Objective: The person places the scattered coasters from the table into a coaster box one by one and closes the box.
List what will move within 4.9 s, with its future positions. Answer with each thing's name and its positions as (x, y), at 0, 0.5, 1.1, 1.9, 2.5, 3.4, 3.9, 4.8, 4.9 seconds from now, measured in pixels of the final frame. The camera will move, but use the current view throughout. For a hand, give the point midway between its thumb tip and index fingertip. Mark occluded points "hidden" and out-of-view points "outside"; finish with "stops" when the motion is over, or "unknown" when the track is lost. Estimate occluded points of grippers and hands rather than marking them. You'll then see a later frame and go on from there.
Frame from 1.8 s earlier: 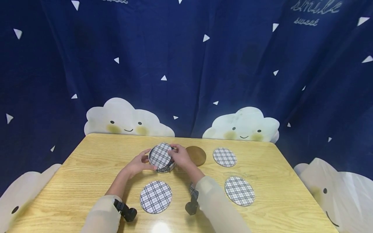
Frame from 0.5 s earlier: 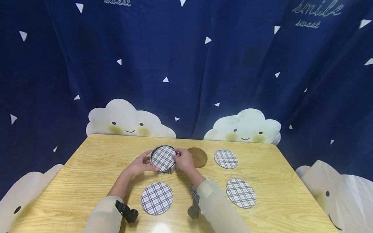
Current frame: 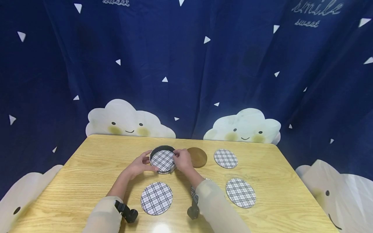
right hand: (175, 154) (179, 152) (202, 148) (239, 153) (240, 159) (234, 160) (235, 163) (236, 161) (237, 160)

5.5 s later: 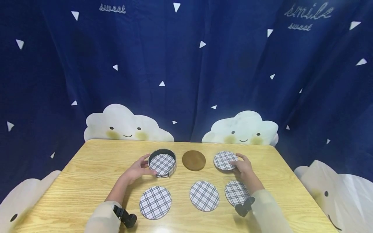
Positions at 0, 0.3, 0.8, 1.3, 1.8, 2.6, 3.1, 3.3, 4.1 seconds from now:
round white plaid coaster: (226, 161) (226, 160) (223, 158) (217, 157) (211, 157) (201, 156) (194, 156) (191, 155) (181, 156)
right hand: (236, 158) (236, 157) (233, 155) (227, 154) (221, 154) (210, 152) (204, 151) (201, 151) (190, 151)

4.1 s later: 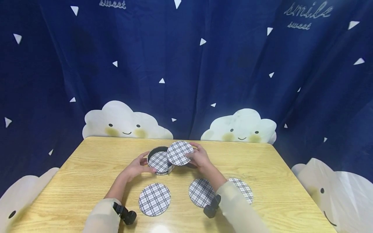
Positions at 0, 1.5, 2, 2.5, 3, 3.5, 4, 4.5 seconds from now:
round white plaid coaster: (180, 153) (167, 156) (163, 157) stops
right hand: (190, 149) (176, 151) (173, 151) (172, 150) (170, 151) (171, 151) stops

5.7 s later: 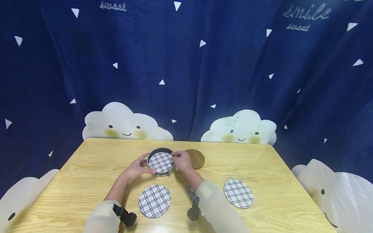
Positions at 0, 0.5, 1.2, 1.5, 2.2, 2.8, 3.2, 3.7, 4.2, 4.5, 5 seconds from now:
round white plaid coaster: (238, 194) (238, 194) (238, 194) (238, 194) (238, 194) (239, 193) (239, 193) (240, 193) (241, 190) (241, 189) (240, 185)
right hand: (173, 156) (188, 156) (217, 160) (225, 165) (236, 177) (240, 184) (240, 185) (241, 185) (244, 182) (241, 179) (240, 175)

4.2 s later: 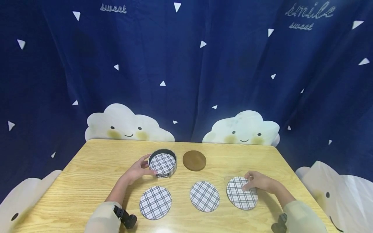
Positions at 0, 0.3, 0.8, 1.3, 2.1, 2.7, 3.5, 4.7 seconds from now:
round white plaid coaster: (242, 193) (242, 191) (240, 187) (233, 181) (217, 172) (207, 168) (195, 163) (183, 160)
right hand: (245, 184) (243, 181) (242, 176) (236, 169) (222, 161) (212, 158) (202, 153) (191, 151)

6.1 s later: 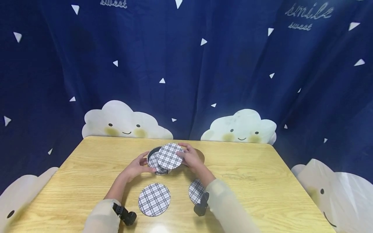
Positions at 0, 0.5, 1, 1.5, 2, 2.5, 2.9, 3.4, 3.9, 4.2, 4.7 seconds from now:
round white plaid coaster: (170, 156) (167, 156) (163, 156) (161, 157) (160, 157) (160, 157) (160, 157) (160, 157) (161, 158) stops
right hand: (179, 148) (177, 148) (174, 148) (172, 148) (170, 148) (170, 148) (171, 150) (172, 151) (173, 153) (173, 154) (175, 156)

